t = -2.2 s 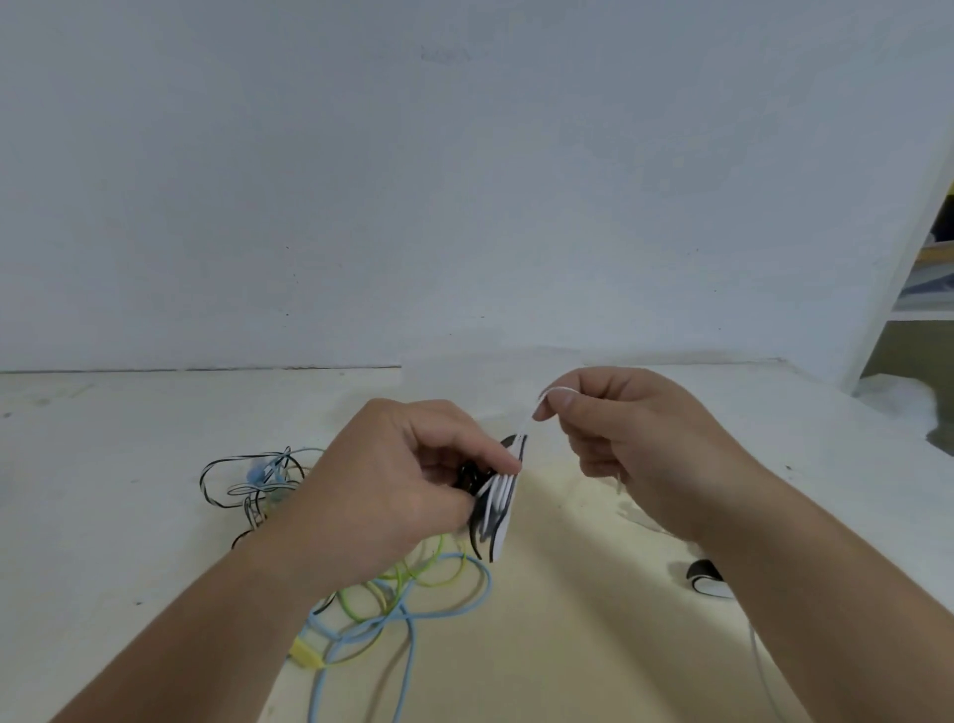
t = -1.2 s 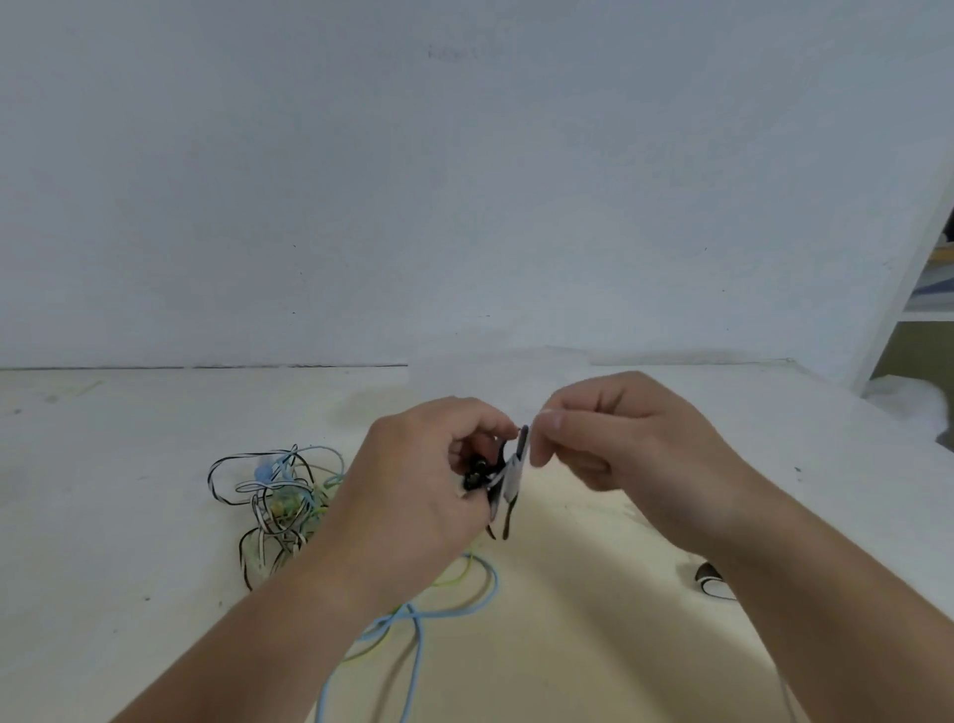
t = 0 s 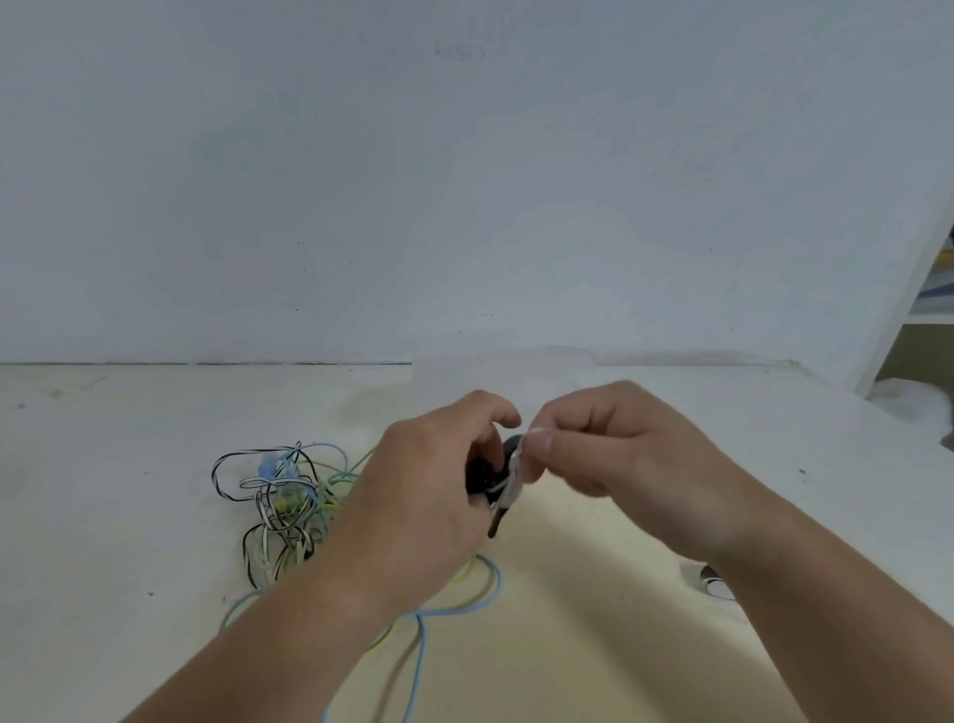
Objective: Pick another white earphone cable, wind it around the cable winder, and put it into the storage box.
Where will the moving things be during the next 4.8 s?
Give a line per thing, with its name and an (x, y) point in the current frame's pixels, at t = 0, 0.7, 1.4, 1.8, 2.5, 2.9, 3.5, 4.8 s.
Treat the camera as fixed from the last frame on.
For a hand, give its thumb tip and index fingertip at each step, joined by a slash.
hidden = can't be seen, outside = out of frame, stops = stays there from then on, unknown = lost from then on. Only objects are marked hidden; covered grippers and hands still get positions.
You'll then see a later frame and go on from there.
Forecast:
black cable winder: (496, 480) (481, 431) (524, 480) (534, 473) (483, 447) (473, 432) (518, 477) (503, 469)
white earphone cable: (511, 477) (491, 437) (537, 475) (542, 471) (493, 447) (483, 435) (531, 471) (515, 467)
left hand: (495, 483)/(529, 424) (489, 447)/(469, 379) (528, 494)/(523, 408) (516, 492)/(520, 408) (492, 451)/(482, 396) (470, 449)/(456, 390) (525, 478)/(522, 422) (510, 464)/(513, 403)
right hand: (530, 439)/(537, 485) (495, 495)/(495, 550) (555, 392)/(564, 438) (533, 442)/(547, 485) (506, 474)/(513, 528) (540, 496)/(566, 539) (559, 392)/(558, 433) (510, 422)/(521, 457)

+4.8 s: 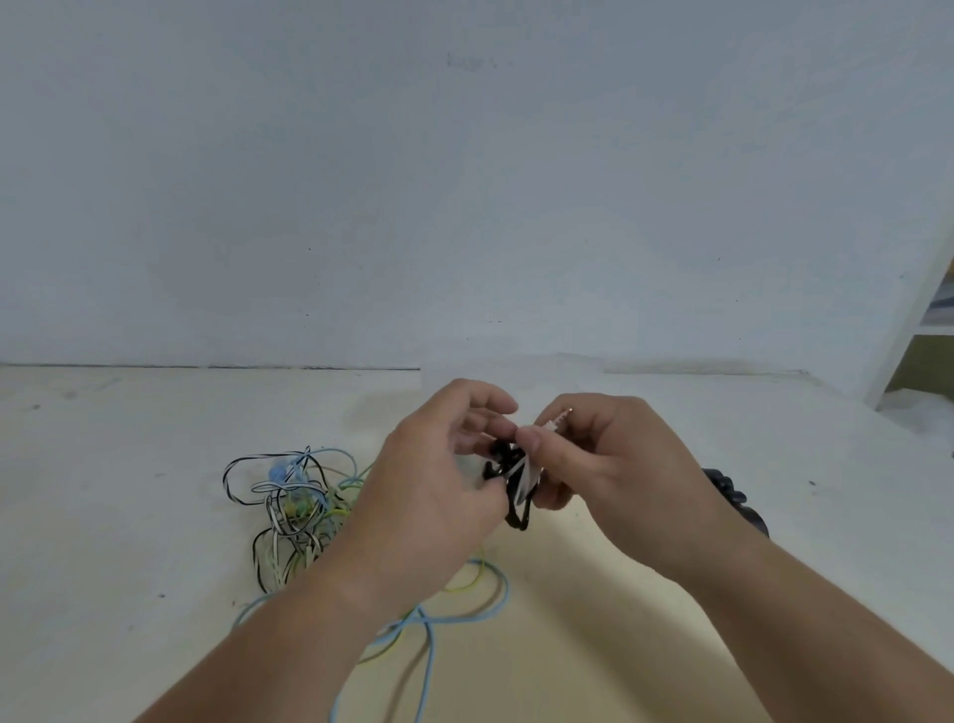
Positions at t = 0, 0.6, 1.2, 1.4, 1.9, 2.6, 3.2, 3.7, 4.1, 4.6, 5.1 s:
black cable winder: (513, 477) (514, 428) (493, 440) (487, 440) (496, 444) (516, 432) (522, 459) (529, 479) (552, 414) (494, 418) (502, 450)
white earphone cable: (525, 476) (523, 433) (476, 433) (472, 431) (484, 435) (504, 429) (514, 476) (521, 474) (553, 409) hidden hidden
left hand: (520, 472)/(523, 412) (503, 429)/(516, 398) (525, 453)/(516, 407) (508, 452)/(510, 409) (516, 453)/(518, 402) (493, 418)/(473, 372) (500, 458)/(495, 414) (487, 427)/(490, 440) (465, 467)/(442, 363) (460, 464)/(431, 349) (461, 462)/(464, 391)
right hand: (520, 431)/(531, 466) (545, 400)/(537, 426) (523, 435)/(528, 469) (528, 443)/(525, 480) (511, 436)/(538, 451) (508, 448)/(512, 385) (532, 459)/(508, 414) (523, 491)/(502, 480) (553, 409)/(557, 425) (521, 403)/(529, 405) (494, 413)/(524, 415)

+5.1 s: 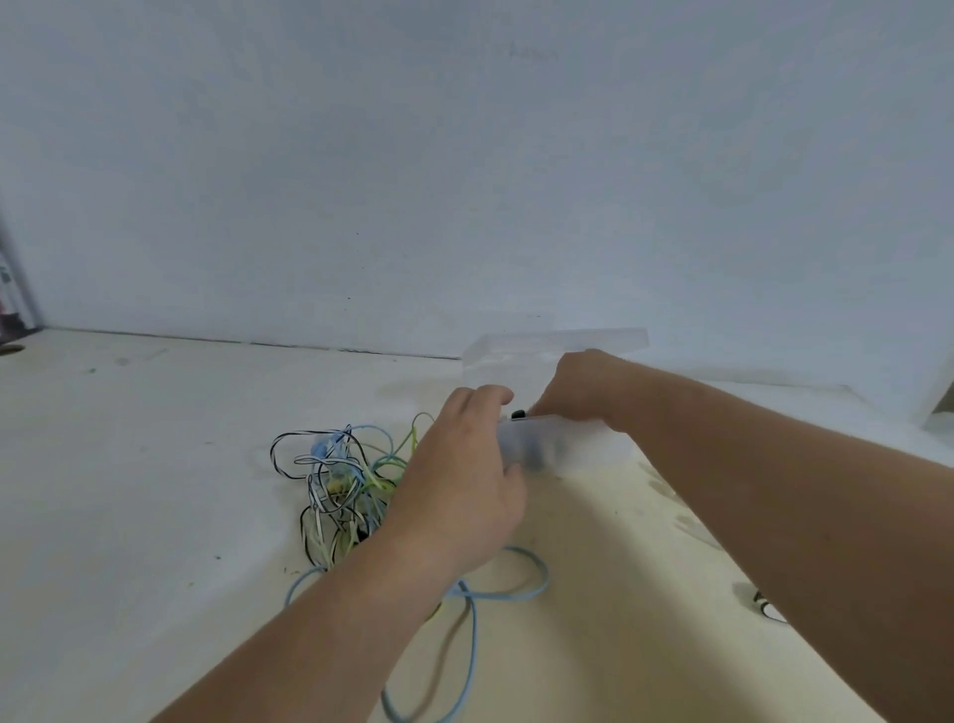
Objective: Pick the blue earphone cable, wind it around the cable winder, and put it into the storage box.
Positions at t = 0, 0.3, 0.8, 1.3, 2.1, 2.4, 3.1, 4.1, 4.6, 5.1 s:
black cable winder: (549, 443) (563, 442) (601, 439) stops
blue earphone cable: (468, 593) (468, 595) (474, 588) (620, 439) (595, 409) (671, 411) (563, 485) (579, 514) (549, 547) (559, 502)
tangled bunch of green, yellow and striped earphones: (347, 496) (347, 496) (347, 496) (353, 543) (362, 501) (412, 562) (417, 545) (404, 535) (429, 541) (432, 534)
left hand: (507, 452)/(514, 381) (470, 415)/(515, 381) (550, 407)/(559, 430) (503, 477)/(477, 489) (518, 478)/(526, 453) (502, 481)/(482, 455) (447, 399)/(447, 445) (437, 402)/(415, 431) (506, 417)/(483, 443) (440, 389)/(437, 402)
right hand: (536, 407)/(569, 410) (534, 400)/(570, 435) (538, 487)/(554, 510) (793, 328)/(807, 357) (611, 396)/(604, 441) (727, 331)/(749, 379) (583, 489)/(599, 517) (605, 573)/(619, 563) (503, 512)/(490, 471) (534, 461)/(571, 501)

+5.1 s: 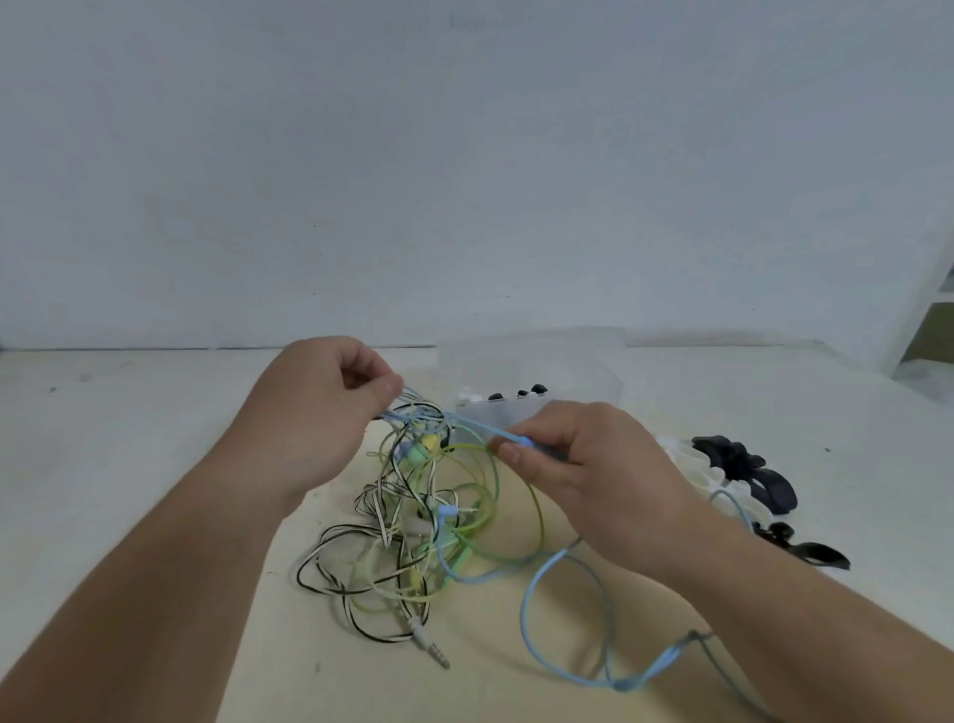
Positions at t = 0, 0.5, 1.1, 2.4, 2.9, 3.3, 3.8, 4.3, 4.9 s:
blue earphone cable: (525, 477) (535, 461) (592, 436) (588, 418) (598, 412) (597, 407) (574, 424) (595, 408) (566, 388)
tangled bunch of green, yellow and striped earphones: (405, 522) (405, 520) (419, 517) (441, 521) (449, 522) (441, 521) (440, 528) (450, 520) (438, 518)
left hand: (400, 375)/(397, 389) (375, 376)/(378, 348) (436, 402)/(423, 412) (460, 431)/(487, 398) (498, 440)/(487, 430) (490, 400)/(504, 415) (498, 376)/(459, 425) (511, 395)/(512, 408) (505, 388)/(500, 371)
right hand: (497, 439)/(538, 475) (521, 424)/(504, 451) (553, 379)/(548, 415) (518, 430)/(585, 431) (524, 416)/(593, 425) (527, 423)/(589, 424) (496, 470)/(519, 470) (522, 435)/(597, 433) (570, 372)/(566, 425)

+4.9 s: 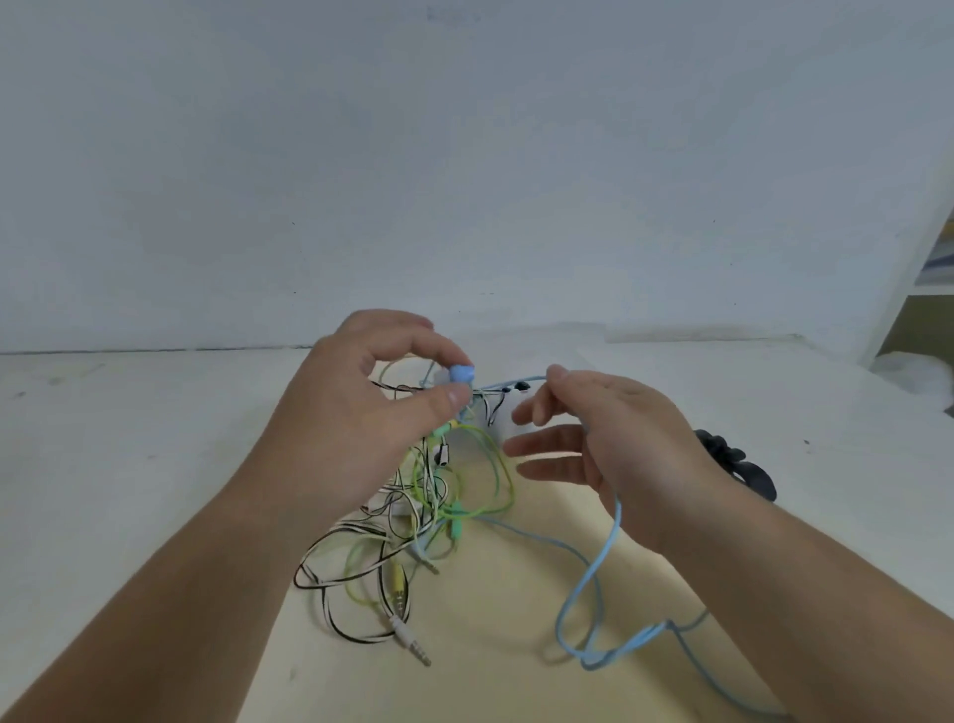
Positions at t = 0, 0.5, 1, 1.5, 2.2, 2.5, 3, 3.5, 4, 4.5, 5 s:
blue earphone cable: (544, 385) (546, 362) (575, 392) (565, 406) (574, 399) (570, 409) (577, 402) (575, 404) (563, 409) (576, 394) (573, 391)
tangled bunch of green, yellow and striped earphones: (413, 519) (398, 517) (406, 513) (413, 520) (418, 531) (424, 536) (425, 533) (429, 534) (428, 528) (429, 542) (421, 537)
left hand: (481, 385)/(475, 368) (449, 406)/(445, 393) (448, 381)/(454, 405) (448, 371)/(479, 394) (468, 421)/(473, 414) (495, 434)/(485, 422) (484, 417)/(480, 408) (494, 430)/(481, 405) (490, 419)/(475, 390) (526, 427)/(508, 421) (489, 422)/(495, 421)
right hand: (549, 368)/(545, 422) (568, 343)/(566, 391) (502, 429)/(570, 404) (494, 435)/(561, 424) (501, 434)/(571, 417) (497, 455)/(567, 426) (505, 442)/(571, 429) (500, 449)/(575, 431) (494, 449)/(562, 436) (515, 406)/(518, 410) (528, 406)/(510, 418)

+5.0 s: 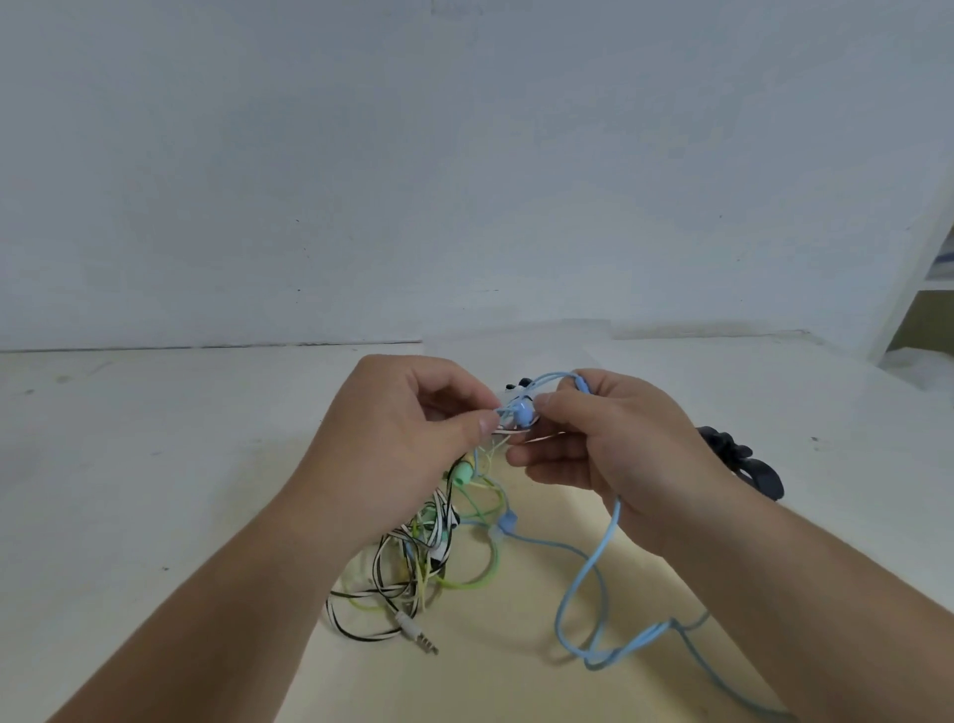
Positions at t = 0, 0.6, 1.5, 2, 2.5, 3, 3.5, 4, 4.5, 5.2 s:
blue earphone cable: (578, 388) (597, 368) (576, 393) (567, 398) (578, 393) (565, 351) (623, 319) (649, 317) (656, 353) (599, 425)
tangled bunch of green, yellow and striped earphones: (426, 534) (428, 526) (429, 524) (426, 523) (426, 521) (410, 526) (398, 510) (392, 478) (391, 514) (407, 521)
left hand: (494, 419)/(500, 417) (472, 397)/(484, 397) (455, 405)/(477, 396) (462, 385)/(484, 403) (463, 376)/(484, 392) (488, 425)/(463, 384) (405, 454)/(418, 437) (352, 365)/(362, 372) (337, 437)/(379, 400) (451, 414)/(470, 401)
right hand: (533, 403)/(515, 414) (545, 388)/(568, 402) (504, 445)/(578, 420) (498, 443)/(570, 429) (504, 450)/(591, 426) (569, 314)/(583, 392) (663, 270)/(659, 345) (698, 288)/(709, 336) (634, 287)/(621, 348) (648, 305)/(695, 343)

